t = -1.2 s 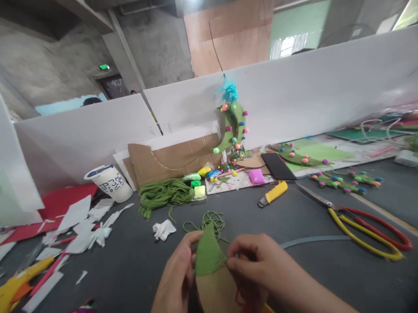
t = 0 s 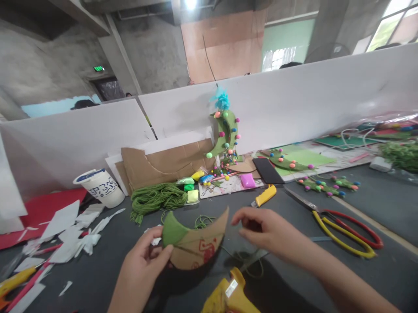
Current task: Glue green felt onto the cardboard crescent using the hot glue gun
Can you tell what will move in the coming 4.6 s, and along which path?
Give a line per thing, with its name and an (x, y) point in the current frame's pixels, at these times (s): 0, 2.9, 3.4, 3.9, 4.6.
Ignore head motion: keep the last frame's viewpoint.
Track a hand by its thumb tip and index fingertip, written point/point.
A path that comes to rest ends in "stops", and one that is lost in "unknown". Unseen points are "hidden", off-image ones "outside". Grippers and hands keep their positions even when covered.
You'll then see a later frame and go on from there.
cardboard crescent with green tip: (194, 247) (204, 237) (205, 236) (201, 242) (186, 230)
yellow hot glue gun: (229, 296) (237, 259) hidden hidden (220, 288)
left hand: (177, 244)/(172, 233) (194, 245)/(188, 240) (194, 245)/(188, 240) (193, 244)/(187, 240) (173, 234)/(167, 232)
right hand: (244, 227)/(233, 225) (225, 273)/(215, 264) unknown

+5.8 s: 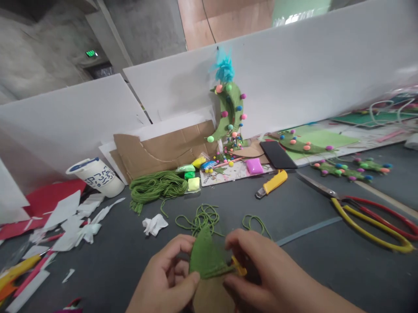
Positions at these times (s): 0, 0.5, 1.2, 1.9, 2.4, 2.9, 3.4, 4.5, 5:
cardboard crescent with green tip: (211, 280) (213, 281) (217, 279) (218, 276) (218, 275) (215, 276) (221, 273) (218, 279) (218, 281)
left hand: (201, 276)/(202, 264) (206, 278)/(205, 269) (211, 279)/(213, 263) (217, 283)/(229, 275) (216, 280)/(227, 275) (211, 274)/(208, 230) (185, 244)/(183, 278) (217, 262)/(219, 249) (224, 268)/(221, 257)
right hand: (237, 280)/(227, 264) (235, 280)/(233, 290) (238, 279)/(239, 282) (238, 283)/(240, 288) (237, 281)/(240, 286) (238, 278)/(240, 281) (238, 263)/(241, 267) (236, 270)/(233, 275) (230, 270)/(232, 276)

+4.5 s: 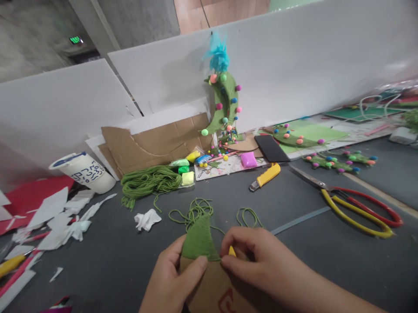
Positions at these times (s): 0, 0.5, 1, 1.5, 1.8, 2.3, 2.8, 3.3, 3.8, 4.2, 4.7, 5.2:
cardboard crescent with green tip: (210, 271) (210, 274) (206, 269) (205, 270) (207, 270) (208, 275) (207, 275) (219, 264) (215, 270) (217, 269) (220, 275) (214, 274)
left hand: (209, 255)/(211, 242) (216, 260)/(214, 250) (220, 271)/(214, 253) (219, 271)/(211, 245) (188, 236)/(190, 245) (216, 259)/(213, 243) (217, 263)/(210, 242) (217, 273)/(216, 232) (200, 272)/(217, 240) (201, 272)/(221, 237) (214, 278)/(226, 253) (210, 267)/(213, 264)
right hand: (228, 261)/(225, 266) (222, 261)/(224, 267) (222, 269)/(225, 273) (221, 268)/(227, 270) (226, 262)/(230, 264) (221, 265)/(226, 268) (219, 267)/(225, 267) (224, 271)/(230, 275) (229, 248)/(231, 257) (234, 244)/(236, 252) (234, 250)/(239, 253) (226, 257)/(232, 259)

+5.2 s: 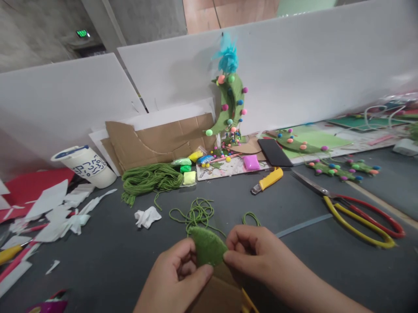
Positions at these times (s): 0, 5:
cardboard crescent with green tip: (216, 275) (149, 237)
loose green yarn strand: (199, 213) (174, 228)
left hand: (211, 268)/(214, 265) (148, 221)/(143, 233)

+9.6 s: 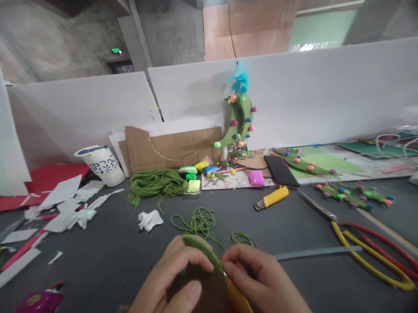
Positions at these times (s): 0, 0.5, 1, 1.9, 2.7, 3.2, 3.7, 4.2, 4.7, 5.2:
cardboard crescent with green tip: (209, 280) (208, 287) (232, 301) (224, 298) (223, 271) (221, 274) (216, 266) (219, 272) stops
loose green yarn strand: (201, 223) (203, 225) (220, 232) (214, 225) (201, 226) (201, 226) (200, 220) (201, 217) (201, 221) (202, 220)
right hand: (222, 267)/(222, 281) (218, 279)/(220, 291) (245, 301)/outside (242, 274)/(244, 283) (238, 258)/(240, 264) (236, 259)/(237, 265) (232, 255)/(233, 262) (232, 261)/(232, 268) stops

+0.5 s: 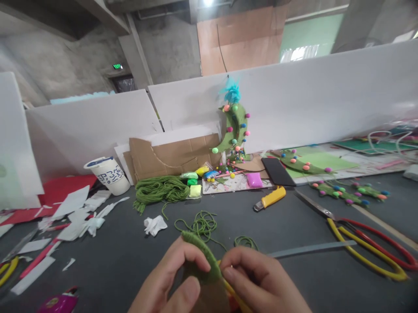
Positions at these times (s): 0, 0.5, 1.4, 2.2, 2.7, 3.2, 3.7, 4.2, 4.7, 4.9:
cardboard crescent with green tip: (209, 278) (225, 281) (222, 285) (223, 266) (221, 269) (217, 263) (220, 267) stops
loose green yarn strand: (203, 224) (216, 228) (213, 224) (202, 226) (202, 226) (201, 221) stops
right hand: (217, 270)/(220, 282) (238, 284)/(233, 297) (239, 267)/(240, 274) (236, 253)/(238, 259) (235, 255)/(236, 260) (231, 253)/(232, 258) (232, 258)/(232, 264) stops

